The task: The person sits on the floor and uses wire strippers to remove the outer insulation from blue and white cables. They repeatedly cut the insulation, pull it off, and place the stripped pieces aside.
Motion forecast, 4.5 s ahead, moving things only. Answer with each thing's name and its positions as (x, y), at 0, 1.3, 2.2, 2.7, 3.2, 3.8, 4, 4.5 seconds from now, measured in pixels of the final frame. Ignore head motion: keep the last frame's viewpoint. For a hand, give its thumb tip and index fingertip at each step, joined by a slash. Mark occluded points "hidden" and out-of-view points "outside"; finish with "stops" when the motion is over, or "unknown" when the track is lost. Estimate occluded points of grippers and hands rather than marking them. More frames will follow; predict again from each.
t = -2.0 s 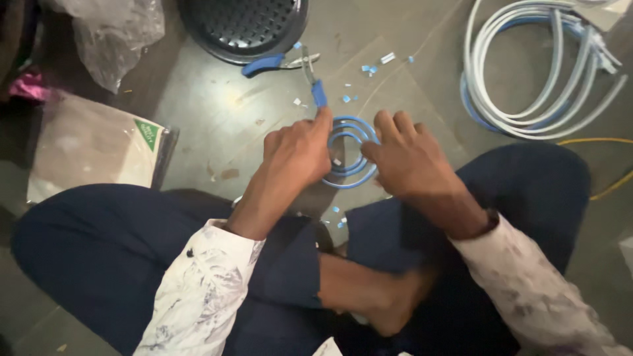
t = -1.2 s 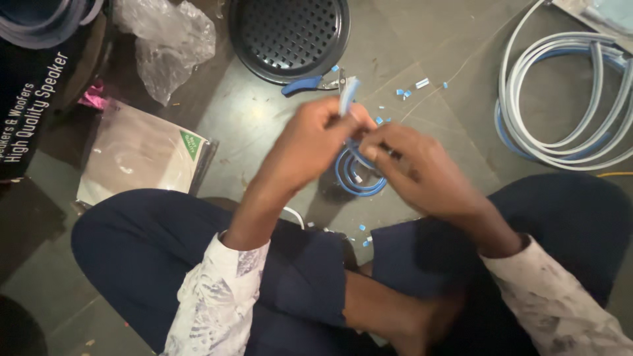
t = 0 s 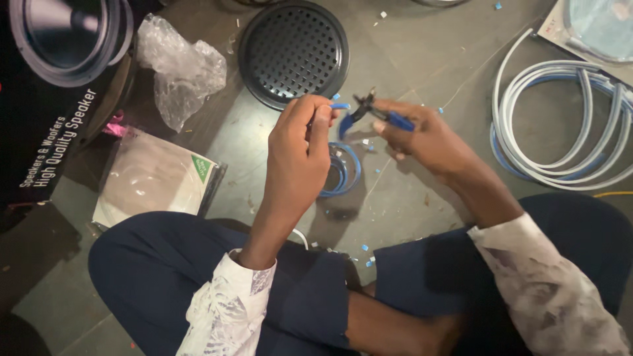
short coiled blue and white cable: (341, 166) (325, 176) (325, 178) (327, 180) (330, 184) (321, 185) (319, 186) (327, 186)
blue-handled wire strippers: (372, 113) (382, 104) (387, 100) (385, 102) (380, 111) (381, 136) (376, 147) (378, 148)
left hand: (325, 107)/(332, 111) (326, 110)/(329, 113) (326, 115)/(334, 130) (326, 119)/(332, 126) (325, 122)/(333, 129) (329, 122)/(336, 137) (333, 123)/(337, 138) (347, 116)/(356, 119)
right hand: (365, 121)/(359, 101) (396, 136)/(364, 92) (400, 131)/(358, 101) (393, 136)/(356, 108) (390, 146)/(350, 117) (372, 150)/(351, 116) (367, 152)/(369, 126) (367, 150)/(361, 154)

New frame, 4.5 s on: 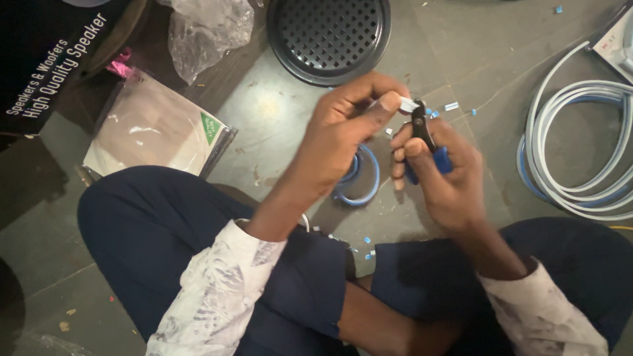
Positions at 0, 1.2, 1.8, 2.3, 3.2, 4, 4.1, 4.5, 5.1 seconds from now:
short coiled blue and white cable: (360, 174) (280, 119) stops
blue-handled wire strippers: (423, 141) (469, 117) (430, 124) (423, 123) (399, 138) (396, 155) (396, 155) (399, 154) (408, 147)
left hand: (397, 101)/(406, 105) (371, 93)/(367, 125) (379, 96)/(385, 122) (380, 97)/(386, 125) (386, 119)/(372, 129) (372, 133)/(378, 129) (376, 132)/(379, 128) (380, 129)/(384, 123) (379, 115)/(383, 112)
right hand: (409, 142)/(398, 144) (468, 118)/(435, 96) (431, 142)/(419, 88) (433, 144)/(410, 84) (408, 162)/(398, 123) (392, 166)/(400, 156) (393, 165)/(399, 155) (392, 160)/(397, 159) (396, 153)/(401, 139)

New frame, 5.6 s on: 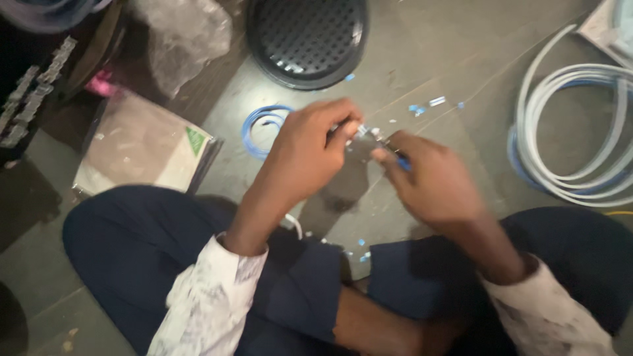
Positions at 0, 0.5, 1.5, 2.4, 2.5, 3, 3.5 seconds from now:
short coiled blue and white cable: (265, 129) (276, 133) (277, 136) (290, 141) (289, 142) (290, 139) (280, 138)
blue-handled wire strippers: (394, 151) (393, 154) (430, 119) (430, 128) (430, 128) (424, 127) (419, 122)
left hand: (356, 125)/(356, 120) (364, 145)/(357, 130) (387, 106)/(342, 123) (370, 125)/(366, 122) (372, 126)/(367, 123) (377, 136)/(373, 132) (361, 114)/(363, 108)
right hand: (377, 158)/(388, 152) (379, 155)/(395, 158) (410, 128)/(407, 136) (396, 139)/(387, 132) (396, 142)/(388, 135) (400, 134)/(388, 138) (408, 135)/(399, 115)

